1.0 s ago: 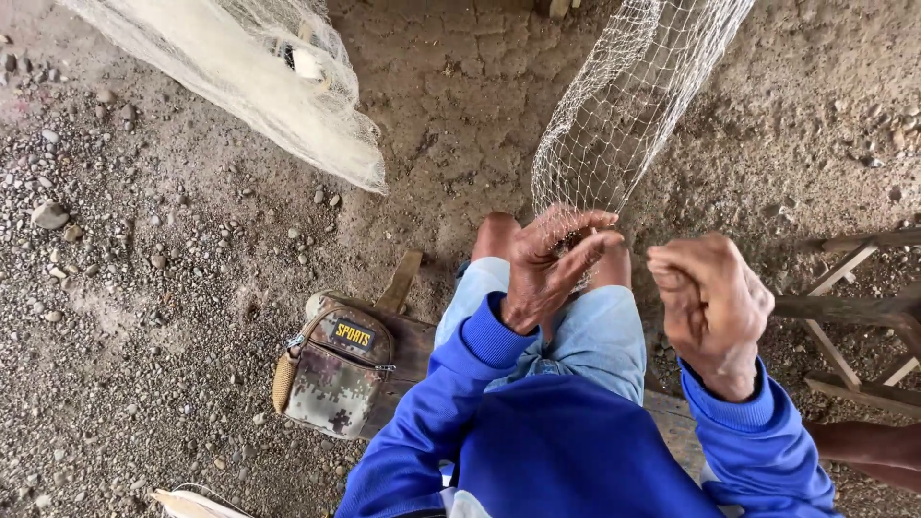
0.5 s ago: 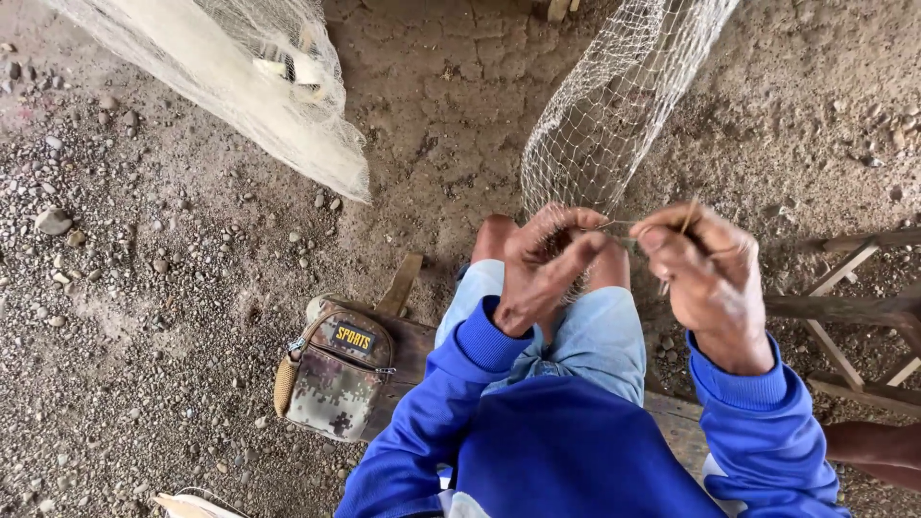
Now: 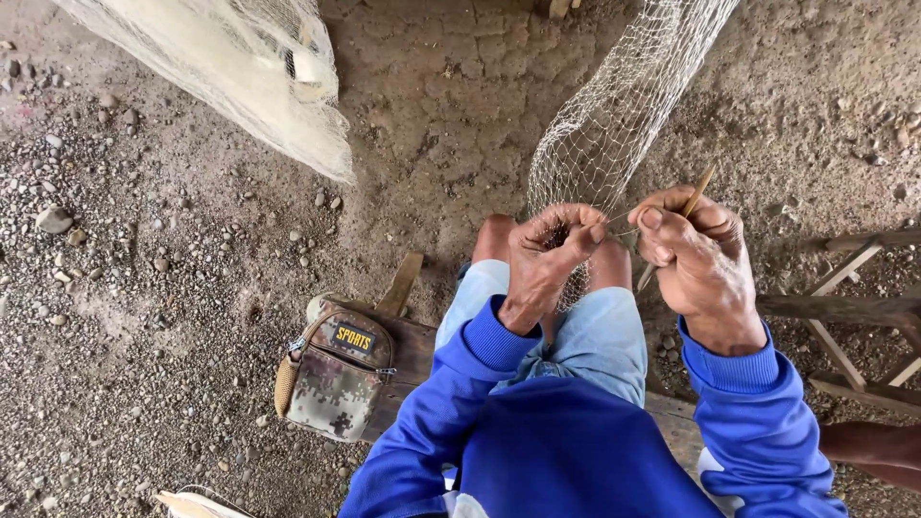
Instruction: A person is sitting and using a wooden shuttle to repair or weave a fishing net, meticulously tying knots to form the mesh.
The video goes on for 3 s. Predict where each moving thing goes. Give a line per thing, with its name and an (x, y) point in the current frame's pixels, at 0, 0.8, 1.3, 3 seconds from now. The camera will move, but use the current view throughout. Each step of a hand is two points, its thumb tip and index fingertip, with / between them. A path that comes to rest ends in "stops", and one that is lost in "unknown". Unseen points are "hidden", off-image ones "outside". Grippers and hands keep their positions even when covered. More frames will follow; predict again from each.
thin wooden netting shuttle: (678, 226) (716, 199) hidden hidden
left hand: (601, 232)/(599, 223) (571, 226)/(584, 223) (587, 219)/(588, 210) (587, 239)/(578, 236)
right hand: (651, 218)/(648, 219) (679, 204)/(659, 188) (913, 152)/(909, 159) (579, 472)/(545, 453)

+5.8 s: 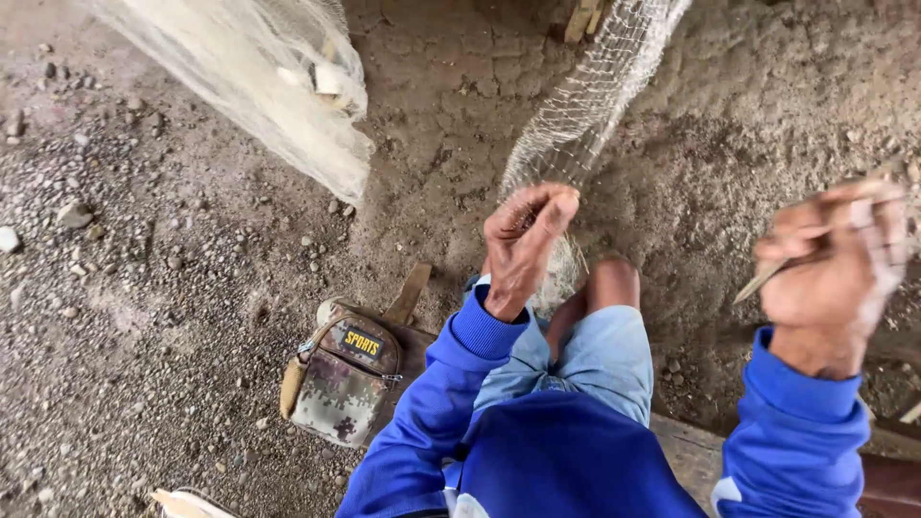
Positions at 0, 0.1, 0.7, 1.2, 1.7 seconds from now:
white open-mesh fishing net: (578, 118) (563, 107) (586, 106) stops
thin wooden netting shuttle: (813, 237) (729, 252) (722, 164) (728, 147) (731, 136)
left hand: (570, 209)/(572, 197) (552, 194)/(555, 184) (562, 213)/(571, 209) (562, 214)/(573, 213) (564, 215)/(572, 216)
right hand: (846, 193)/(847, 193) (756, 220)/(749, 207) (668, 163)/(676, 161) (661, 165)/(659, 158) (668, 161)/(662, 157)

